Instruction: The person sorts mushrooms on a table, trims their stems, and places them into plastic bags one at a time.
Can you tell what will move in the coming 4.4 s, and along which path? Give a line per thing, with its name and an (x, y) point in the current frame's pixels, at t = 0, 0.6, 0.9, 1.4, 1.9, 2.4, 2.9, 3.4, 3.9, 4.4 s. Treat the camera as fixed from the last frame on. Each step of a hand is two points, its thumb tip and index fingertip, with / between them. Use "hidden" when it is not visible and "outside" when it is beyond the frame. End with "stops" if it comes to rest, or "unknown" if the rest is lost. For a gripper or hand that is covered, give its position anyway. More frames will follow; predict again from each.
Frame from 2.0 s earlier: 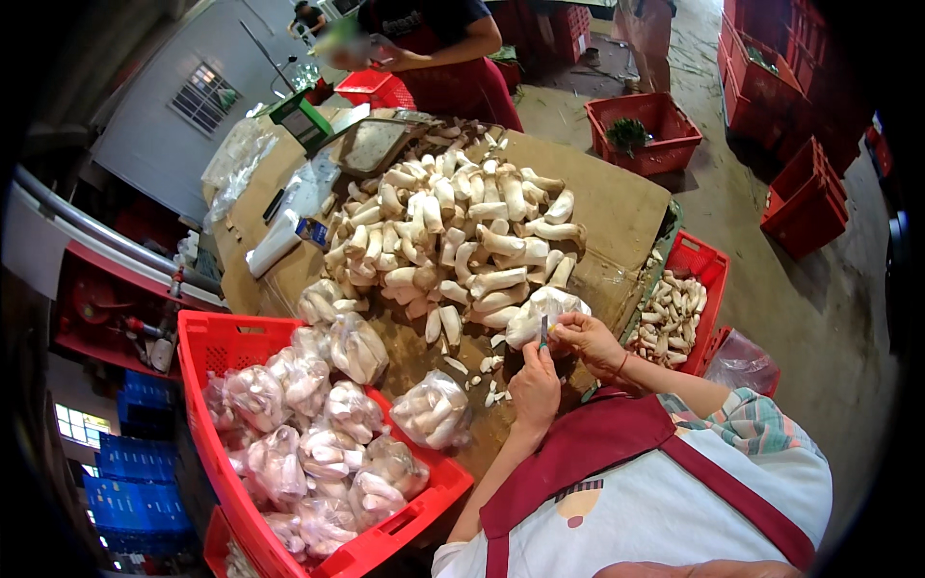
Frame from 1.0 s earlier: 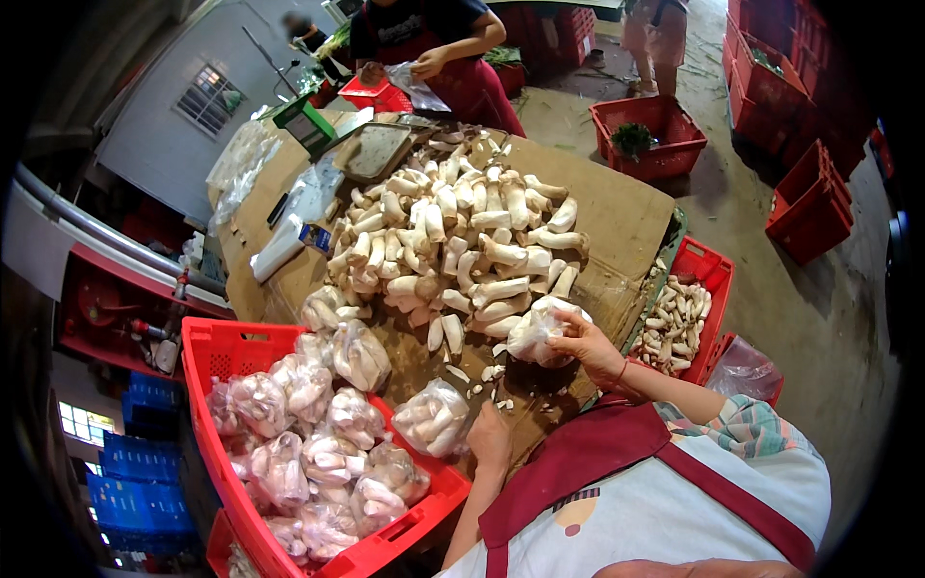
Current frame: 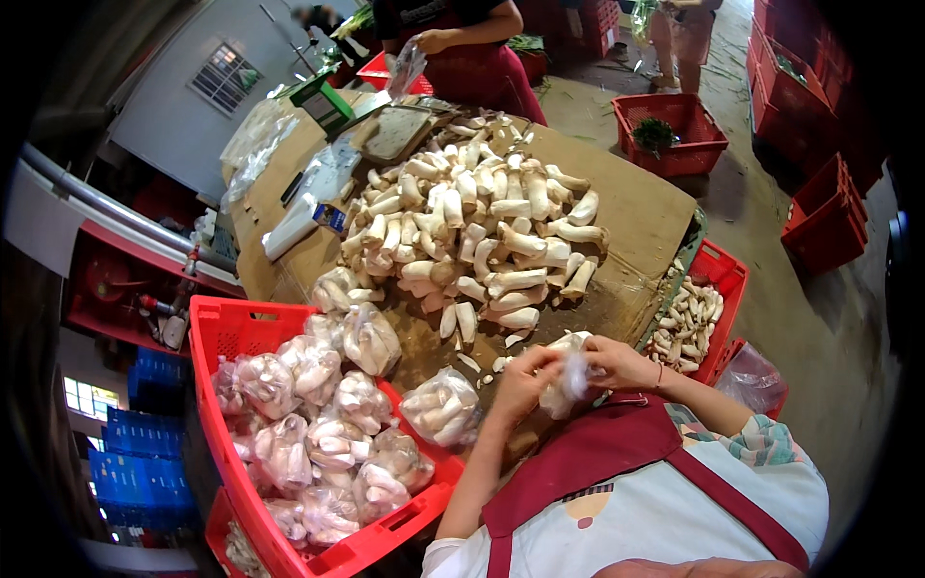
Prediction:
clear plastic mushroom bag: (567, 374) (567, 373) (567, 373) (567, 373) (567, 373) (552, 376) (544, 380) (555, 382) (660, 300) (784, 327)
handful of king oyster mushrooms: (516, 302) (512, 290) (508, 295) (417, 195) (437, 194) (437, 194) hidden hidden hidden hidden
pair of small white mushrooms: (458, 322) (458, 322) (458, 322) (458, 322) (458, 322) (460, 323) (376, 215) hidden hidden hidden
left hand: (551, 357)/(552, 347) (512, 310)/(511, 312) (513, 304)/(497, 306) (392, 205)/(398, 209) (412, 300)/(406, 298) (476, 333)/(447, 322) (397, 219)/(377, 225) (444, 276)/(438, 274) (572, 346)/(549, 323) (639, 307)/(637, 292)
right hand: (588, 383)/(571, 362) (530, 303)/(516, 273) (523, 308)/(515, 276) (417, 207)/(423, 172) (499, 268)/(488, 254) (559, 378)/(547, 360) (549, 376)/(550, 363) (559, 374)/(565, 369) (691, 298)/(682, 296) (805, 332)/(798, 331)

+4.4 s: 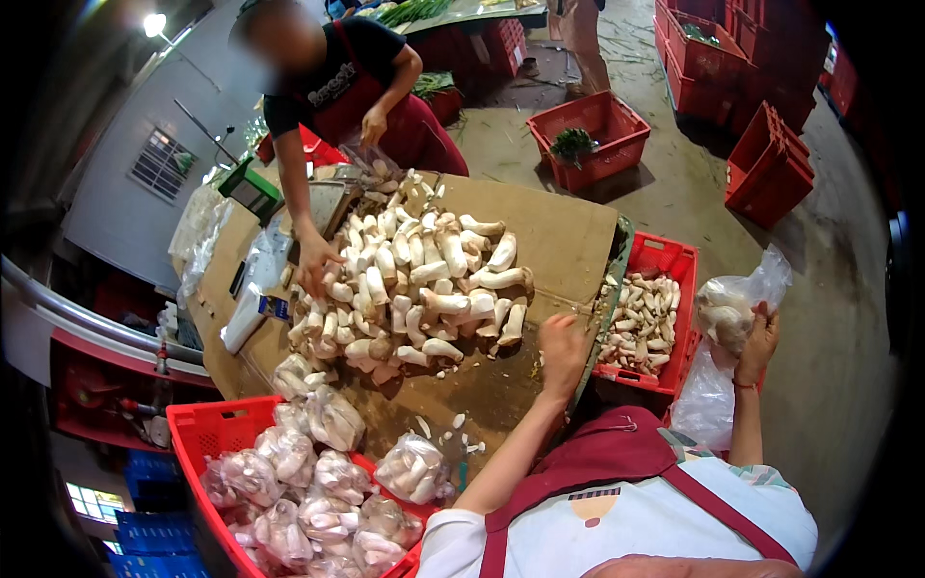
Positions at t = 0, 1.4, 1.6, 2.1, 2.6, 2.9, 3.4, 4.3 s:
clear plastic mushroom bag: (737, 308) (482, 410) (482, 410) (466, 404) (439, 407) (425, 415) (412, 413) (659, 188)
left hand: (576, 336)/(571, 322) (445, 436)/(426, 430) (493, 458)/(489, 461) (471, 431)/(477, 439) (416, 415)/(427, 432) (394, 406)/(406, 424) (362, 393)/(382, 410) (455, 397)/(452, 379)
right hand: (761, 307)/(753, 308) (521, 368)/(522, 338) (539, 414)/(533, 387) (490, 386)/(499, 376) (454, 363)/(467, 355) (433, 345)/(446, 341) (418, 381)/(396, 334) (727, 229)/(720, 225)

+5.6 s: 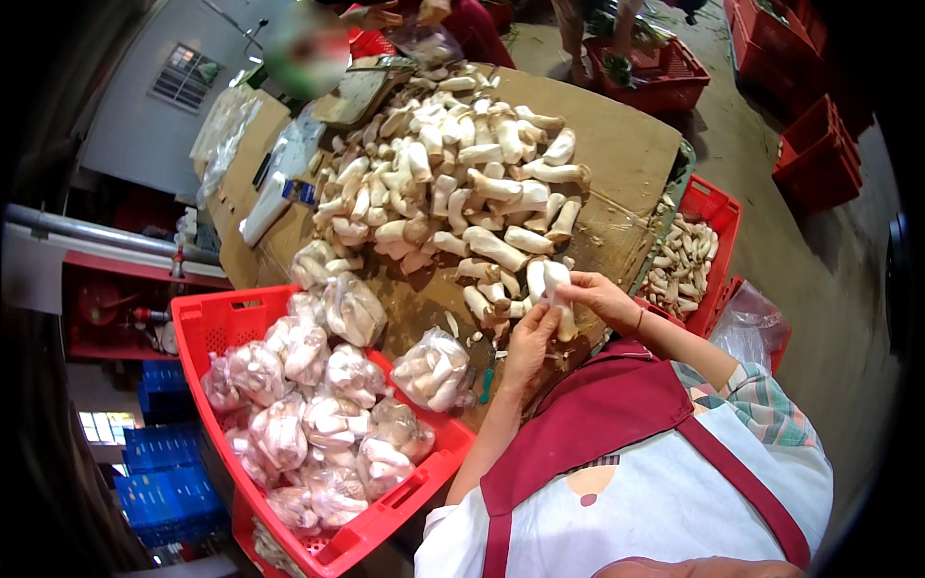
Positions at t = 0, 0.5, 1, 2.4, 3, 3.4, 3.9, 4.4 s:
small knife with teal handle: (488, 379) (488, 379) (488, 379) (486, 373) (505, 319) (491, 351) (522, 365) (522, 365)
long king oyster mushroom: (559, 296) (572, 218) (592, 226) stops
thick white king oyster mushroom: hidden (544, 282) (544, 282) (566, 275) (549, 287) (572, 306) (532, 224) (531, 227)
left hand: (551, 310)/(559, 308) (472, 280)/(470, 259) (473, 284)/(466, 276) (498, 376)/(491, 379) (514, 321)/(504, 318) (508, 361)/(506, 360) (509, 293)/(505, 286) (507, 277)/(491, 278)
right hand: (561, 286)/(550, 287) (570, 224)/(571, 213) (594, 231)/(604, 204) (568, 278)/(573, 268) (549, 299)/(550, 284) (568, 312)/(564, 296) (538, 245)/(537, 210) (538, 287)/(535, 244)

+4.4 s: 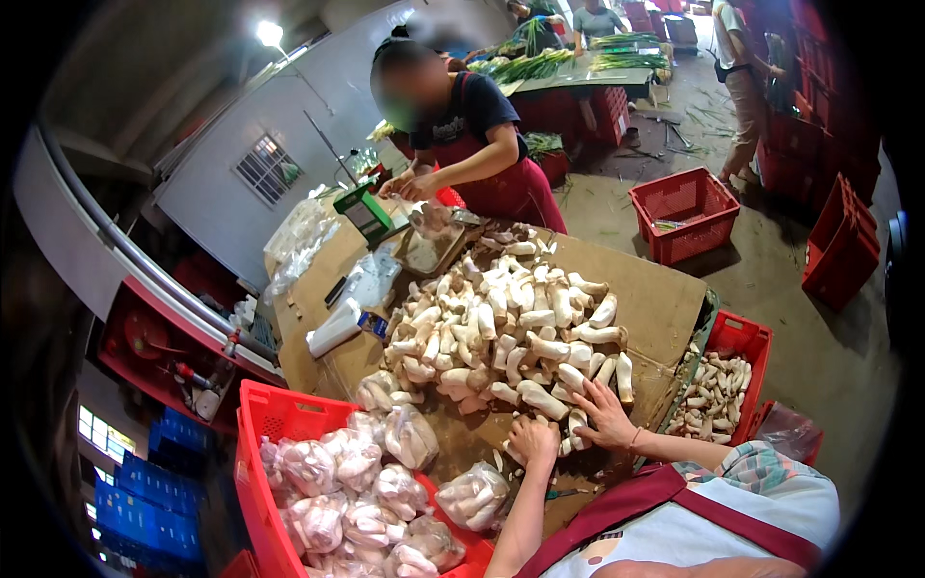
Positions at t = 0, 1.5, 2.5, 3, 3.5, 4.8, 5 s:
left hand: (549, 424)/(534, 423) (531, 442)/(529, 436) (515, 453)/(513, 449) (509, 454)/(508, 449) (509, 467)/(504, 462) (555, 458)/(515, 459) (553, 450)/(530, 453)
right hand: (575, 432)/(575, 395) (720, 323)/(719, 319) (698, 329)/(717, 315) (695, 329)/(711, 316) (673, 343)/(686, 323) (549, 420)/(550, 400) (545, 423)/(543, 403)

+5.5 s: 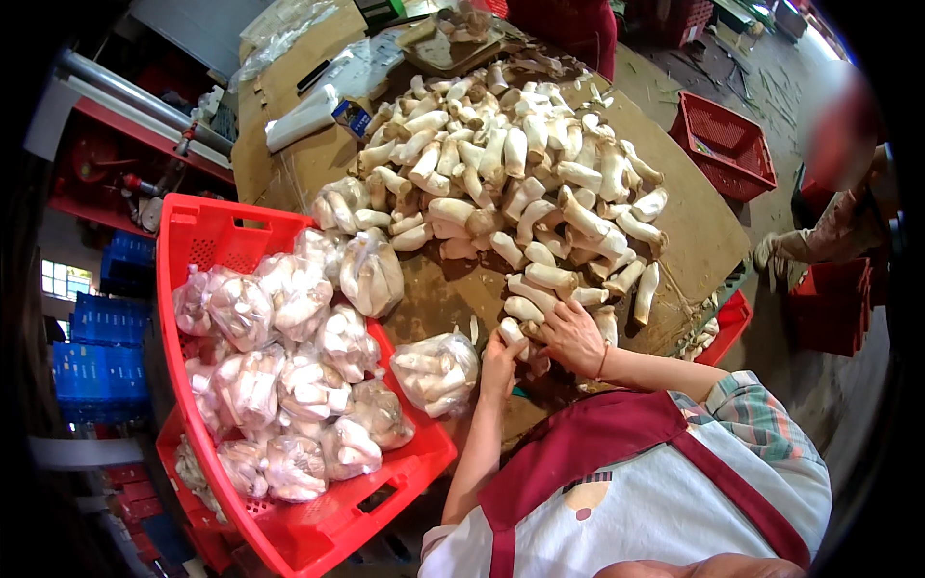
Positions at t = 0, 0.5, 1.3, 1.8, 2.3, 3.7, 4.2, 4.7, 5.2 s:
long king oyster mushroom: (646, 292) (646, 292) (646, 287) (614, 324) (568, 209) hidden hidden hidden hidden
stubby king oyster mushroom: (513, 335) (500, 345) (558, 373) (565, 345) (498, 240) hidden hidden hidden hidden
curved king oyster mushroom: (594, 337) (594, 337) (594, 337) (604, 343) (546, 217) hidden hidden hidden hidden
bunch of king oyster mushrooms: hidden hidden (539, 295) (539, 295) (539, 295) (541, 296) (508, 172) (465, 98) (472, 97)
left hand: (524, 337)/(517, 324) (498, 332)/(495, 330) (560, 382)/(559, 365) (588, 339)/(584, 331) (513, 227)/(515, 216) (540, 300)/(515, 285) (489, 195)/(469, 172) (450, 120)/(423, 116) (349, 205)/(314, 201)
right hand: (545, 348)/(548, 331) (558, 318)/(570, 318) (636, 293)/(659, 276) (605, 337)/(614, 319) (547, 236)/(554, 201) (566, 326)/(561, 277) (518, 222)/(520, 165) (491, 127)/(492, 89) (530, 125)/(524, 107)

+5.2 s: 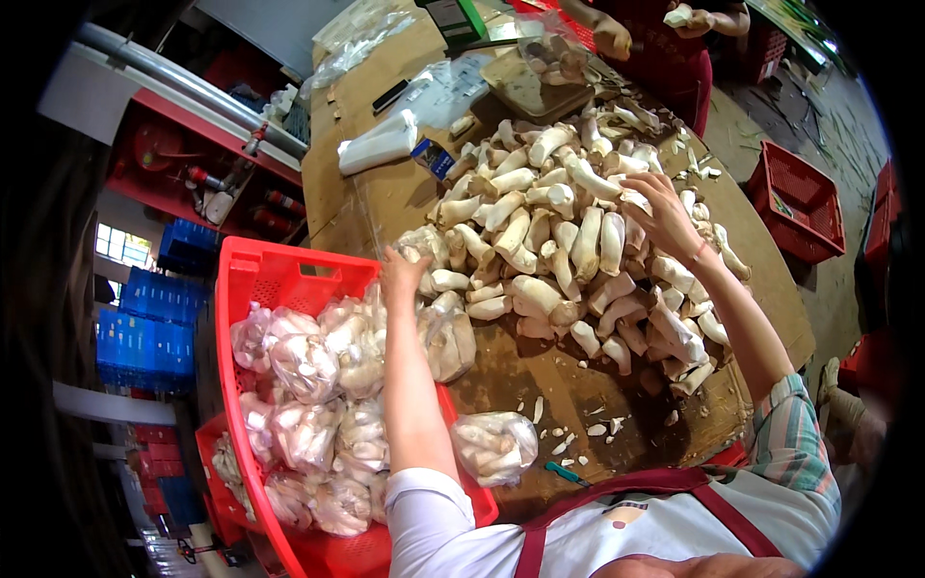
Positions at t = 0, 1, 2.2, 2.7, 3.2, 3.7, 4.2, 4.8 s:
small knife with teal handle: (565, 473) (565, 473) (563, 479) (569, 450) (654, 471) (655, 457) (562, 451) (558, 458)
clear plastic bag full of mushrooms: (419, 254) (662, 432) (659, 446) (652, 464) (649, 440) (646, 434) (657, 464) (657, 464)
left hand: (422, 258)/(384, 247) (619, 467)/(629, 381) (553, 474)/(556, 461) (561, 449)/(567, 449) (644, 468)/(643, 467) (651, 452)/(643, 451) (560, 447)/(567, 447) (559, 453)/(565, 451)
right hand: (626, 208)/(623, 186) (714, 379)/(655, 377) (653, 463)/(646, 456) (664, 442)/(667, 439) (683, 424)/(670, 430) (674, 425)/(662, 422) (670, 437)/(678, 418) (665, 321)/(664, 324)

